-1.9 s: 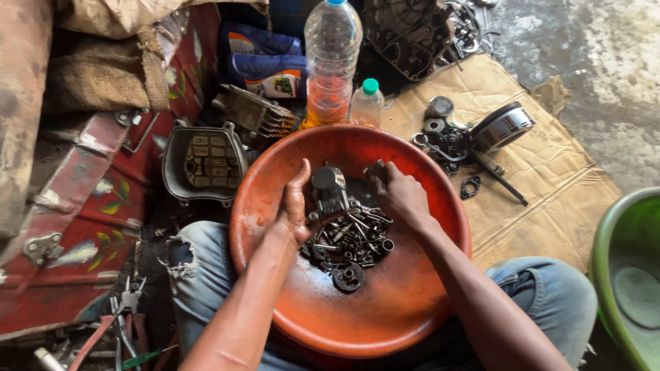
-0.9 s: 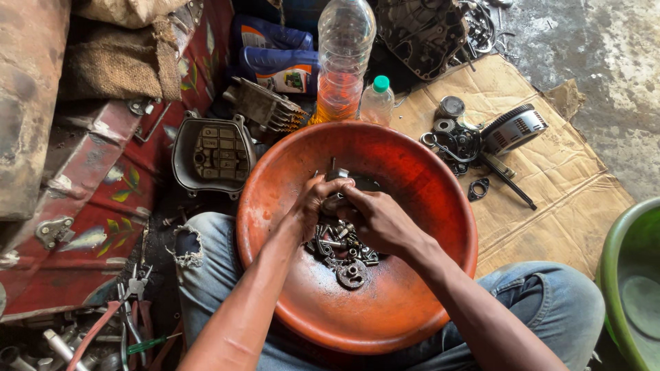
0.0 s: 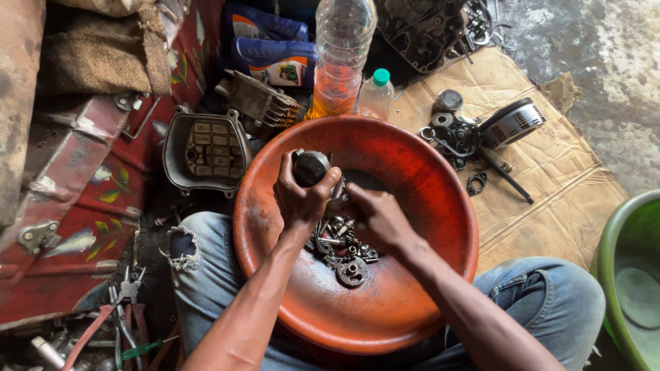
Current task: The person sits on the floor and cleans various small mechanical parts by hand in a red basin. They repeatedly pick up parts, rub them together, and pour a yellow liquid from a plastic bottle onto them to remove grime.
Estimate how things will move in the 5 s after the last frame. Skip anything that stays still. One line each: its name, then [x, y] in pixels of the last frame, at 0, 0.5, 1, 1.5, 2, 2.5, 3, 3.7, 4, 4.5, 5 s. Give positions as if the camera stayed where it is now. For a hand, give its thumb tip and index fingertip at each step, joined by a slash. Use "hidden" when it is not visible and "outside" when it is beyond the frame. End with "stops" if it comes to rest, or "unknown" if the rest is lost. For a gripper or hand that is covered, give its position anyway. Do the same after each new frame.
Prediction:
small dark metal engine cover: [313, 171] [301, 170] [320, 173] [329, 176] [330, 179] [326, 178] [323, 173] [321, 175] [322, 175] [340, 189] [341, 195]
small gray scrubbing brush: [341, 198] [340, 203] [348, 195] [359, 196] [357, 203] [353, 202] [373, 187] [375, 187] [375, 187] [355, 183] [358, 172]
left hand: [337, 169]/[311, 158] [322, 164]/[300, 163] [339, 175]/[309, 159] [347, 177]/[315, 156] [347, 183]/[318, 161] [346, 181]/[316, 157] [345, 179]/[321, 156] [341, 178]/[319, 164] [335, 178]/[330, 168] [349, 207]/[335, 169] [341, 214]/[343, 177]
right hand: [358, 211]/[344, 197] [355, 214]/[348, 208] [343, 203]/[352, 206] [352, 200]/[356, 203] [345, 203]/[353, 212] [345, 205]/[350, 210] [379, 192]/[384, 180] [359, 214]/[342, 195] [388, 197]/[377, 182] [357, 197]/[357, 186] [354, 186]/[363, 180]

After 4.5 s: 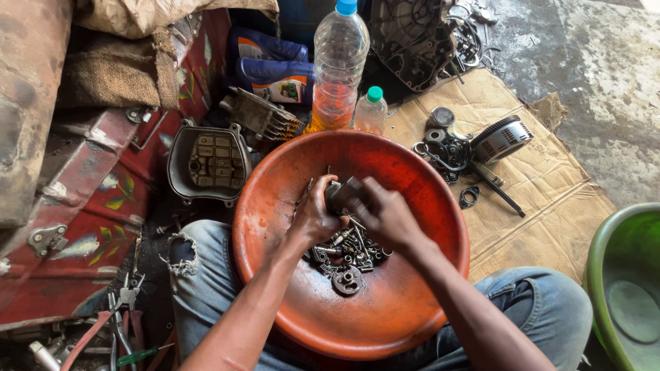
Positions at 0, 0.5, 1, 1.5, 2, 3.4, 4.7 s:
small gray scrubbing brush: [351, 191] [353, 181] [354, 184] [368, 194] [344, 208] [353, 202] [351, 206]
left hand: [345, 215]/[332, 178] [337, 221]/[339, 186] [339, 221]/[342, 187] [331, 217]/[344, 186] [340, 210]/[333, 187] [326, 209]/[347, 196] [338, 206]/[342, 197]
right hand: [352, 205]/[353, 194] [350, 194]/[358, 188] [355, 189]/[356, 183] [368, 199]/[378, 193] [342, 215]/[342, 205] [356, 204]/[346, 196] [361, 209]/[343, 207]

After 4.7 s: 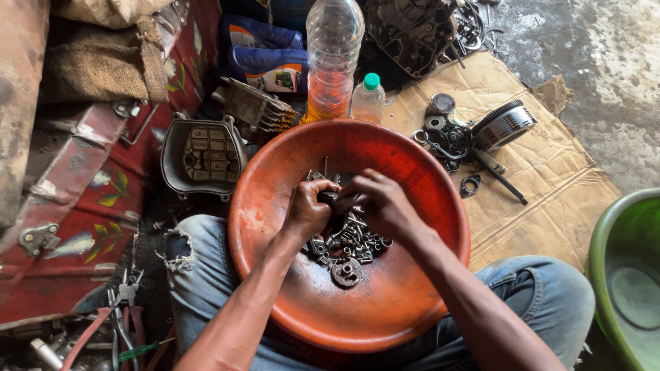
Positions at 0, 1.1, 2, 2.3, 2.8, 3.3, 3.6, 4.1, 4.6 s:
small dark metal engine cover: [329, 200] [321, 200] [309, 199] [305, 190] [321, 190] [302, 186] [303, 185] [304, 188] [312, 184]
small gray scrubbing brush: [349, 201] [347, 182] [351, 181] [370, 193] [364, 169] [324, 212] [319, 216] [327, 208] [326, 192]
left hand: [336, 200]/[340, 191] [314, 180]/[331, 190] [300, 172]/[331, 179] [298, 172]/[325, 179] [301, 164]/[326, 168] [291, 175]/[312, 171] [289, 176]/[310, 170] [291, 179]/[314, 174] [298, 166]/[316, 167]
right hand: [359, 203]/[341, 202] [342, 197]/[345, 182] [350, 188]/[356, 179] [379, 196]/[381, 187] [360, 176]/[369, 170] [321, 218]/[325, 206] [315, 224]/[315, 215] [322, 216]/[325, 206] [333, 207]/[340, 195]

